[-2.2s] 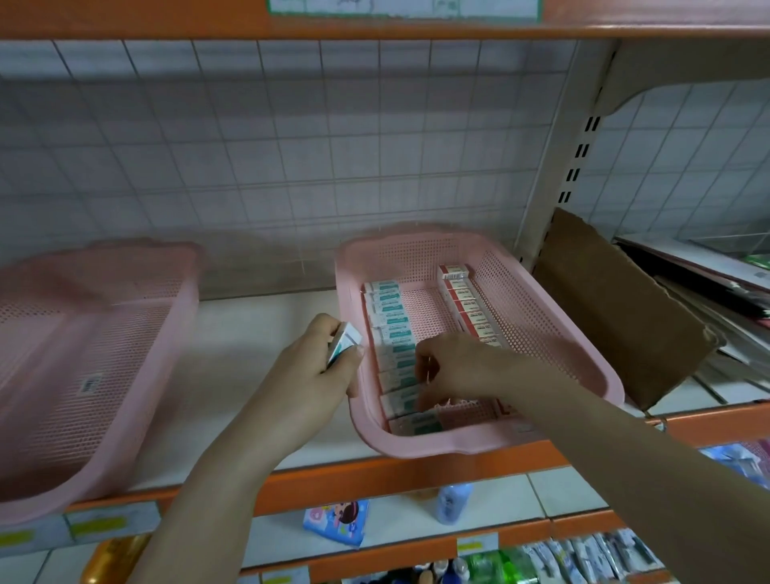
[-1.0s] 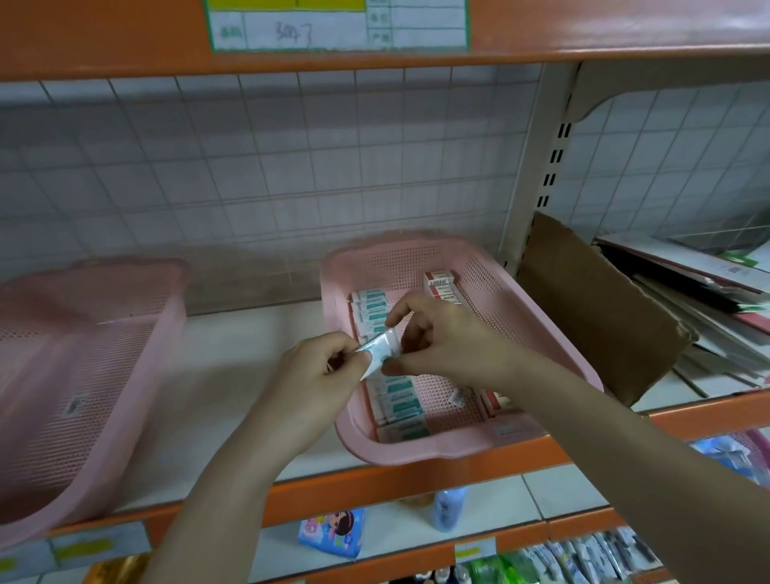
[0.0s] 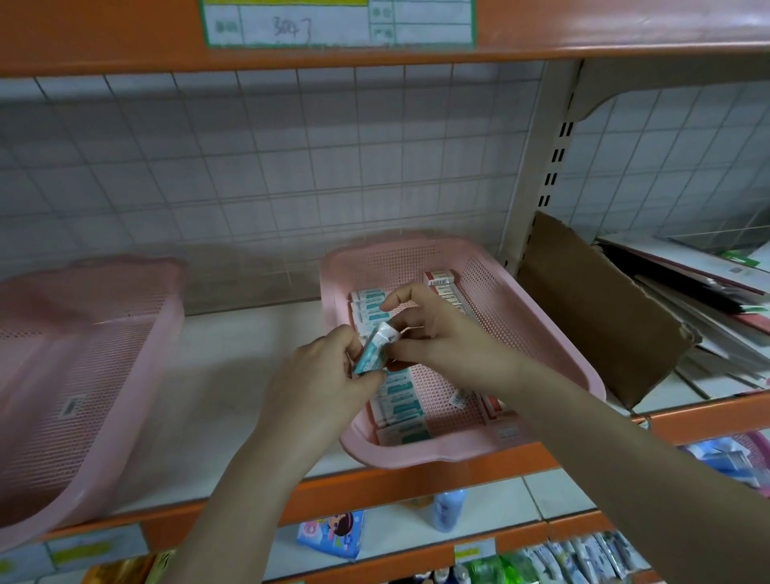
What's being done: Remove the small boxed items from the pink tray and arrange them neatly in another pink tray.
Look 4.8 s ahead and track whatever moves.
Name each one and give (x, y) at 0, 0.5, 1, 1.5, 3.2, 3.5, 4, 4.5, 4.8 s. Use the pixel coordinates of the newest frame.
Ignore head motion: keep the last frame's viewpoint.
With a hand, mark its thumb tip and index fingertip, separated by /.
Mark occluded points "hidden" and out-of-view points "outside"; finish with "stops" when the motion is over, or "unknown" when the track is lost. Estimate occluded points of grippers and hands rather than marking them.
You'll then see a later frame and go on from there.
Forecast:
small teal and white box: (375, 349) (392, 390) (393, 421) (391, 414) hidden hidden hidden hidden hidden
left hand: (387, 364)/(364, 363) (377, 379)/(361, 378) (355, 378)/(356, 376) (338, 378)/(331, 390) unknown
right hand: (386, 350)/(380, 314) (395, 392)/(386, 373) (393, 426)/(397, 410) (394, 420)/(403, 396) outside unknown

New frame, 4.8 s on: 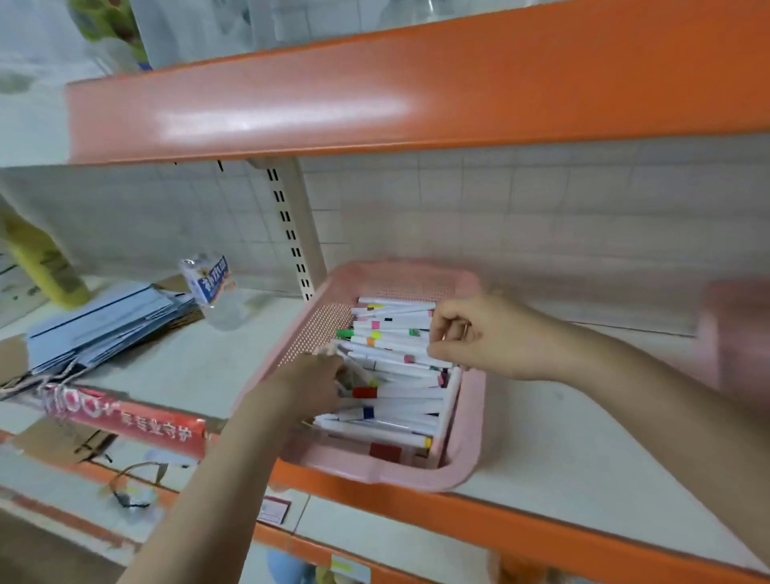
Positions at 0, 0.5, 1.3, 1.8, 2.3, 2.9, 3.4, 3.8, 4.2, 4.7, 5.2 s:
small red and white box: (385, 453) (385, 453) (385, 453) (385, 453) (385, 453) (395, 449) (392, 379) (439, 367) (624, 402) outside hidden
small teal and white box: hidden hidden (337, 332) (292, 419) (331, 372) (397, 433) (409, 374) (466, 357) (669, 413) hidden hidden
small teal and white box: (345, 376) (300, 347) (252, 350) (256, 357) (268, 362) (293, 381) (278, 354) (343, 352) (492, 378) outside hidden
left hand: (326, 385)/(351, 376) (312, 353)/(296, 341) (268, 353)/(275, 346) (273, 360)/(278, 357) (287, 364)/(289, 357) (306, 387)/(311, 389) (291, 355)/(291, 352) (356, 352)/(359, 356) (508, 379)/(512, 388) outside unknown
right hand: (424, 349)/(432, 348) (368, 353)/(371, 356) (340, 327)/(339, 316) (303, 413)/(288, 414) (327, 390)/(326, 387) (418, 430)/(387, 427) (391, 379)/(384, 367) (442, 373)/(424, 361) (601, 413)/(591, 392) outside unknown

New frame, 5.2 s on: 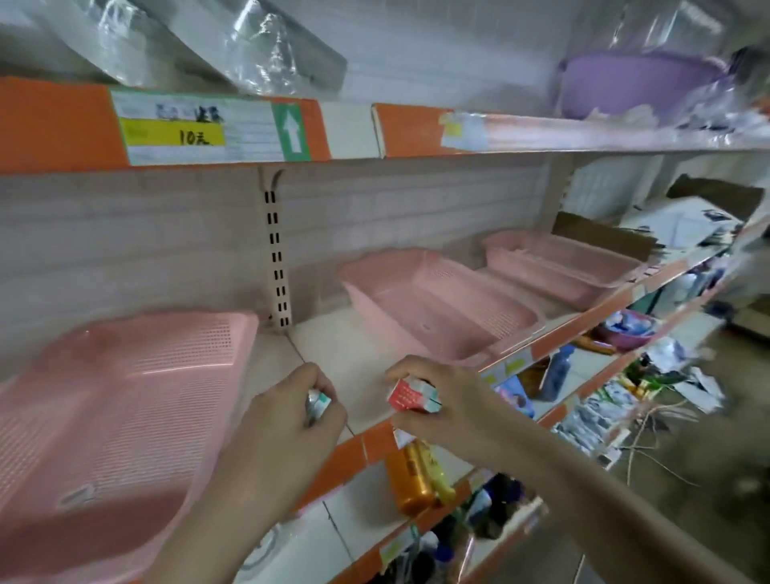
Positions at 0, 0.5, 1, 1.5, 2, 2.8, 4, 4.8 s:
small red and white box: (405, 396) (500, 304) (600, 276) (648, 260) (611, 241) (581, 238) (553, 237) (537, 244)
small teal and white box: (427, 395) (515, 307) (609, 278) (653, 259) (611, 235) (579, 233) hidden hidden
small teal and white box: (316, 406) (449, 305) (570, 280) (631, 270) (590, 252) (565, 248) (557, 249) (554, 246)
left hand: (337, 395)/(337, 405) (458, 302)/(457, 307) (576, 279)/(580, 282) (635, 269)/(639, 271) (603, 248)/(597, 253) (575, 247)/(563, 237) (566, 246)/(554, 244) (558, 247)/(561, 244)
right hand: (392, 414)/(380, 387) (484, 318)/(480, 298) (587, 284)/(578, 272) (638, 265)/(636, 259) (600, 241)/(595, 241) (577, 248)/(568, 240) (547, 248)/(553, 251) (537, 245)/(536, 246)

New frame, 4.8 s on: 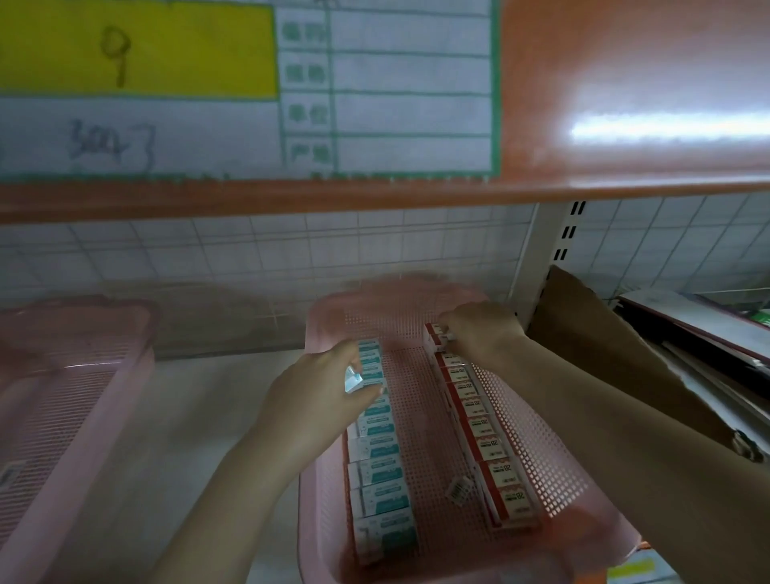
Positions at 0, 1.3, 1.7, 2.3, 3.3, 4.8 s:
small teal and white box: hidden (387, 364) (392, 357) (398, 378) (401, 355) (361, 344)
small teal and white box: hidden (392, 408) (349, 367) (356, 378) (379, 367) hidden
small teal and white box: hidden hidden hidden hidden (311, 356) (326, 341)
small teal and white box: (354, 379) (352, 407) (329, 388) (320, 395) (298, 365) (315, 348)
left hand: (384, 380)/(362, 382) (385, 422)/(376, 398) (354, 385)/(341, 409) (344, 392)/(337, 391) (317, 351)/(312, 363) (344, 342)/(332, 356)
right hand: (453, 330)/(449, 333) (368, 384)/(368, 395) (373, 381)/(368, 375) (367, 396)/(358, 375) (387, 370)/(385, 357) (359, 357)/(351, 343)

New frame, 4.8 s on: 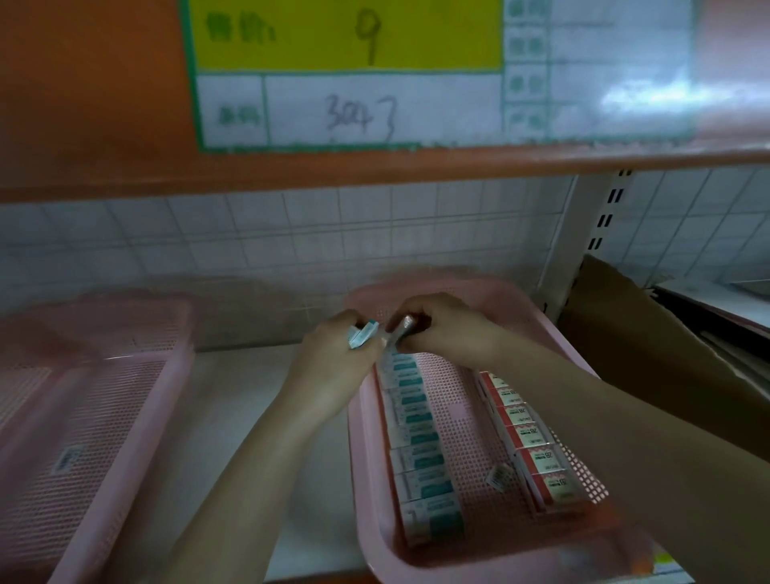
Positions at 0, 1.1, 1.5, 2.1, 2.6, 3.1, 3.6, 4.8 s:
small teal and white box: (368, 330) (351, 338) (344, 341) (385, 336) (398, 361) (416, 359) (397, 361) hidden
small teal and white box: (357, 337) (338, 344) (329, 348) (356, 339) (367, 356) (342, 348) (333, 354) (419, 362)
left hand: (385, 331)/(375, 345) (358, 340)/(353, 341) (354, 341)/(342, 347) (389, 344)/(383, 351) (404, 369)/(398, 362) (341, 353)/(368, 359) (333, 359)/(341, 358) (372, 355)/(376, 346)
right hand: (397, 346)/(389, 333) (401, 350)/(396, 336) (402, 343)/(393, 337) (395, 348)/(389, 332) (414, 375)/(405, 354) (423, 364)/(421, 345) (406, 366)/(410, 349) (420, 377)/(419, 355)

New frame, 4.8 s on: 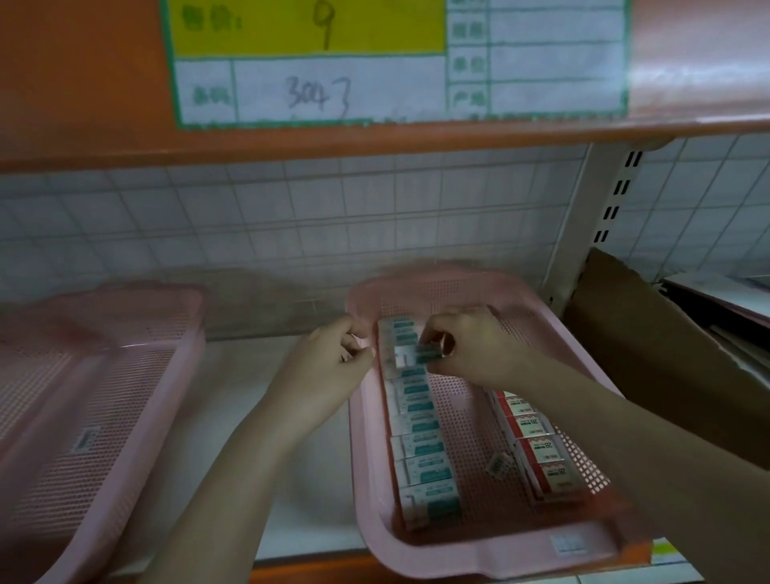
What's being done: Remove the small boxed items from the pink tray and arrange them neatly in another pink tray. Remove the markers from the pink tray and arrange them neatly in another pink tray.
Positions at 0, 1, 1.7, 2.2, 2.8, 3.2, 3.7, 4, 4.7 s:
small teal and white box: (420, 353) (403, 364) hidden hidden hidden hidden hidden hidden hidden
left hand: (373, 344)/(377, 336) (361, 364)/(368, 356) (198, 456)/(197, 472) outside outside outside outside outside outside
right hand: (422, 367)/(420, 346) (411, 358)/(426, 351) (352, 441)/(372, 438) (196, 577)/(212, 582) outside outside outside outside outside

